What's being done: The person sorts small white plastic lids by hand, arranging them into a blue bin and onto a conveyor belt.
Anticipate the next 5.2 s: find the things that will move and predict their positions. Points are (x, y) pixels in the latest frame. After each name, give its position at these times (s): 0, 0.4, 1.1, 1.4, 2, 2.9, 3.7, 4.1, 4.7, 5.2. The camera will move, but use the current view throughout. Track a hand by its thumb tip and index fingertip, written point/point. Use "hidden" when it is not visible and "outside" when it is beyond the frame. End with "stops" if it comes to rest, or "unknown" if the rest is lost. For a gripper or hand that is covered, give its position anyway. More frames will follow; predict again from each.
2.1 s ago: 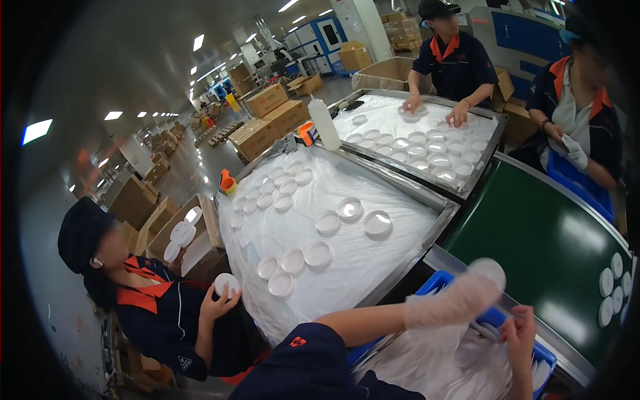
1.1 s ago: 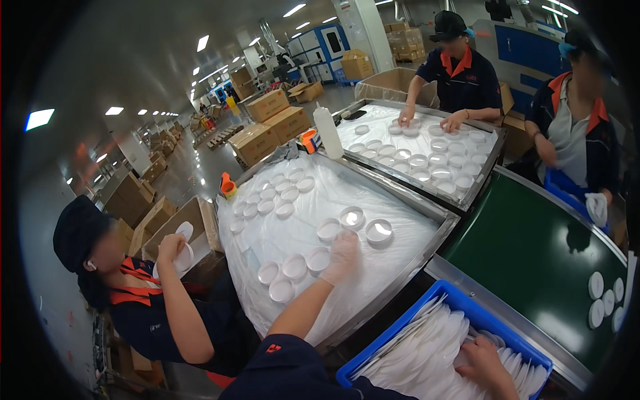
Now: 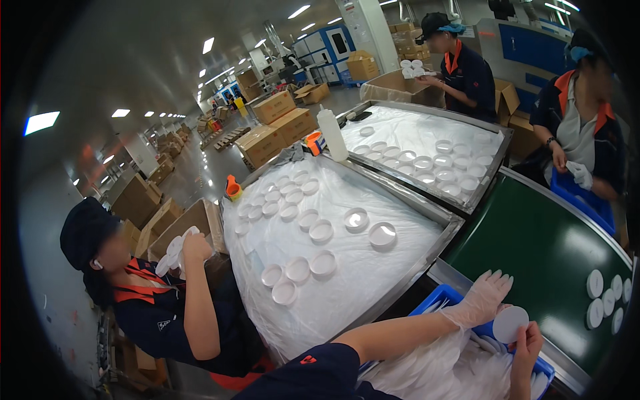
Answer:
white plastic lid: (595, 313) (595, 313) (595, 313) (595, 313) (595, 313) (622, 280) hidden (578, 288) (348, 219) hidden
thin white liner disc: (511, 325) (501, 327) (498, 330) (497, 330) (485, 330) (556, 317) (521, 347) hidden hidden hidden
left hand: (507, 305)/(509, 275) (508, 306)/(507, 282) (508, 306)/(506, 283) (508, 305)/(506, 282) (495, 300)/(498, 283) (537, 297)/(534, 271) (524, 333)/(534, 312) (484, 280)/(483, 275) (349, 228)/(346, 223) (537, 265)/(543, 226)
right hand: (524, 324)/(518, 333) (515, 327)/(508, 338) (511, 332)/(507, 340) (511, 331)/(507, 340) (501, 330)/(502, 331) (562, 327)/(560, 329) (528, 350)/(539, 334) (524, 357)/(530, 347) (473, 362)/(477, 359) (467, 364)/(466, 365)

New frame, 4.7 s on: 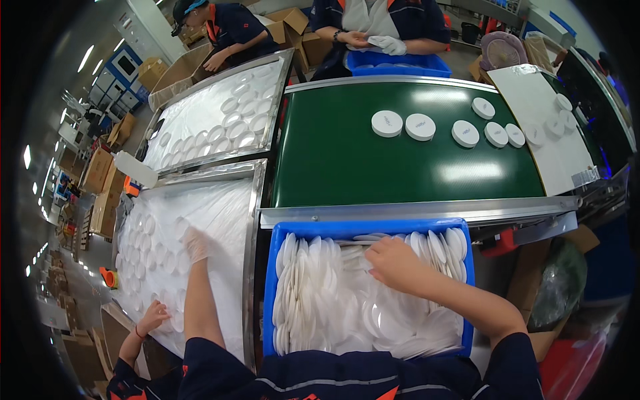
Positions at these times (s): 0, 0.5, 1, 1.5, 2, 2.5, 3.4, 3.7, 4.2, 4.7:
white plastic lid: (387, 123) (387, 123) (356, 158) (331, 231) (348, 230) (207, 256) hidden hidden hidden hidden
white plastic lid: (420, 126) (420, 126) (420, 126) (420, 126) (420, 126) (420, 126) (377, 127) (435, 195) (425, 275) (423, 279)
left hand: (201, 232)/(197, 231) (373, 147)/(357, 111) (344, 146)/(355, 151) (339, 224)/(344, 218) (372, 248)/(366, 230) (213, 252)/(211, 250) (377, 146)/(363, 114) (403, 233)/(411, 167) (395, 317)/(409, 242) (394, 322)/(408, 251)
right hand: (369, 267)/(371, 261) (372, 268)/(372, 269) (361, 265)/(362, 261) (364, 234)/(375, 235) (373, 224)/(370, 202) (354, 287)/(354, 277) (351, 297)/(352, 291) (366, 293)/(362, 291) (349, 292)/(345, 289) (346, 276)/(342, 272)

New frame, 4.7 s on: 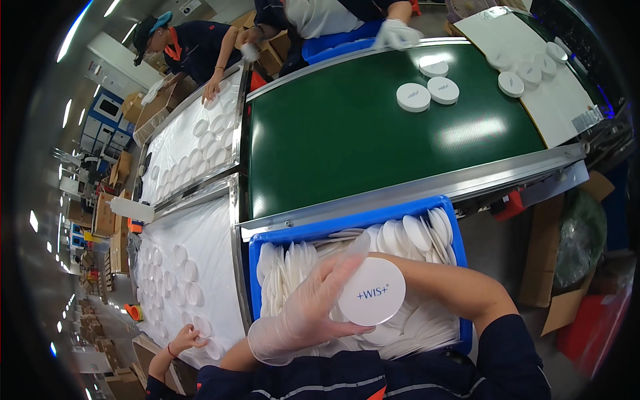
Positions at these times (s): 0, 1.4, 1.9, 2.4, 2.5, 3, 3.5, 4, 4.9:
white plastic lid: (371, 291) (290, 259) (286, 275) (276, 297) (269, 297) (184, 246) hidden hidden hidden
white plastic lid: (413, 97) (413, 97) (413, 97) (413, 97) (413, 97) (413, 97) (413, 97) (413, 97) (328, 111)
thin white liner disc: hidden (306, 253) (291, 261) (299, 261) (296, 259) hidden hidden hidden hidden
left hand: (367, 328)/(361, 255) (290, 239)/(302, 237) (291, 249)/(295, 251) (326, 290)/(324, 270) (323, 287)/(321, 267) (229, 220)/(218, 205) (216, 245)/(217, 241) (215, 244)/(212, 241) (342, 134)/(326, 105)
right hand: (333, 275)/(327, 272) (318, 237)/(314, 225) (308, 249)/(312, 242) (318, 245)/(323, 245) (317, 245)/(321, 245) (374, 326)/(361, 304) (371, 311)/(370, 301) (353, 298)/(358, 293) (337, 201)/(335, 204)

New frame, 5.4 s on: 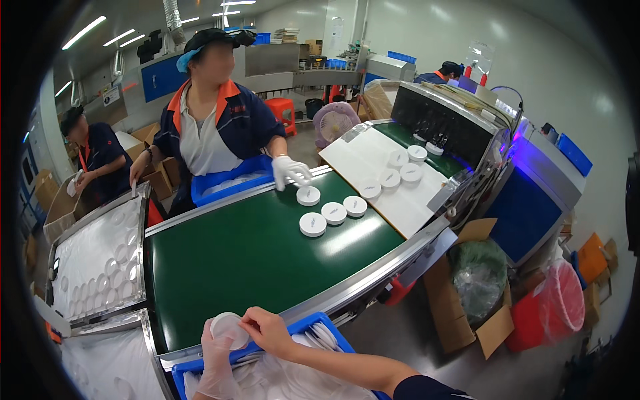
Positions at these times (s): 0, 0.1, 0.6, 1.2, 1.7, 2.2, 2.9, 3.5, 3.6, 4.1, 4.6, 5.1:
white plastic lid: (228, 331) (233, 331) (246, 325) (239, 327) (144, 313) (131, 362) hidden hidden hidden hidden hidden hidden
left hand: (228, 330)/(225, 319) (235, 331)/(226, 320) (230, 328)/(226, 322) (252, 345)/(248, 336) (155, 323)/(152, 319) (134, 358)/(123, 346) (152, 349)/(134, 330) (201, 330)/(188, 309) (200, 330)/(187, 310) (203, 332)/(188, 313) (214, 318)/(196, 303) (226, 310)/(209, 299)
right hand: (242, 322)/(247, 319) (246, 320)/(248, 311) (247, 320)/(245, 303) (246, 323)/(244, 311) (239, 367)/(242, 362) outside outside outside outside outside (268, 359)/(261, 357) (287, 370)/(259, 361)

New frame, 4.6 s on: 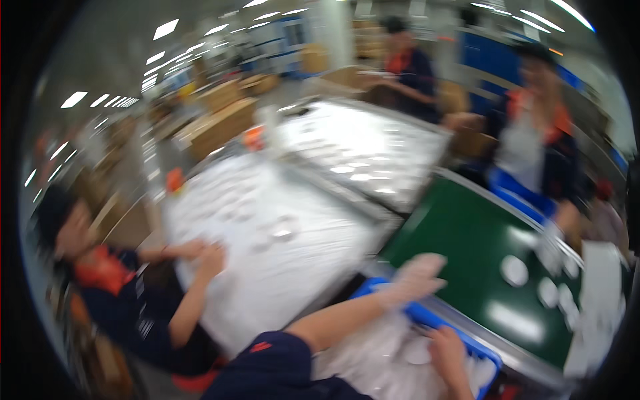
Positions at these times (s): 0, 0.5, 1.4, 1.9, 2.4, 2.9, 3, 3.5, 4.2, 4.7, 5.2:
white plastic lid: (514, 270) (514, 270) (514, 270) (514, 270) (514, 270) (514, 270) (514, 270) (514, 270) (459, 310) (456, 325) (465, 316)
thin white liner disc: (419, 349) hidden hidden (487, 309) (481, 311) (486, 318) (469, 316) (448, 314) (461, 312) (458, 324) (469, 315)
left hand: (439, 282)/(440, 260) (449, 286)/(449, 267) (450, 288)/(449, 267) (449, 289)/(447, 266) (449, 287)/(447, 273) (453, 291)/(452, 278) (442, 290)/(441, 275) (442, 284)/(447, 254) (465, 300)/(469, 301) (461, 310)/(460, 314) (458, 341)/(468, 331)
right hand: (430, 345)/(430, 340) (426, 365)/(423, 339) (438, 345)/(441, 342) (496, 313)/(492, 315) (492, 312)/(487, 316) (493, 318)/(489, 321) (480, 320)/(480, 324) (459, 317)/(459, 318) (474, 315)/(475, 319) (467, 324)/(477, 313) (479, 320)/(485, 312)

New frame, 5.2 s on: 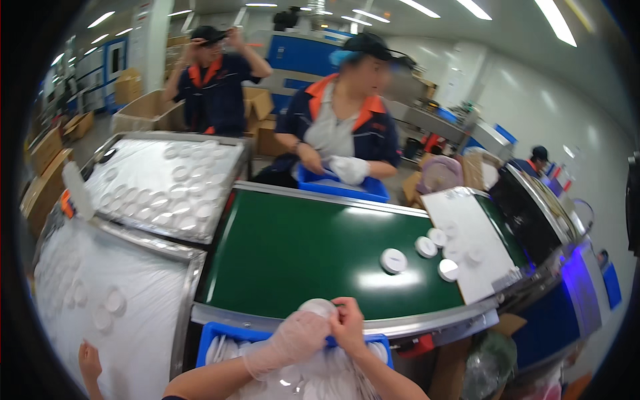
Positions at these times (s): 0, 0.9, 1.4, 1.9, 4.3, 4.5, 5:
white plastic lid: (317, 314) (245, 271) hidden hidden hidden hidden hidden
white plastic lid: (393, 261) (393, 261) (393, 261) (393, 261) (330, 316) (330, 316) (318, 319)
left hand: (324, 342)/(326, 330) (242, 280)/(239, 271) unknown
right hand: (332, 312)/(334, 302) (291, 322)/(299, 319) (266, 372)/(264, 364) (256, 388)/(251, 376) (304, 308)/(308, 306) (310, 311)/(315, 305) (300, 317)/(305, 300)

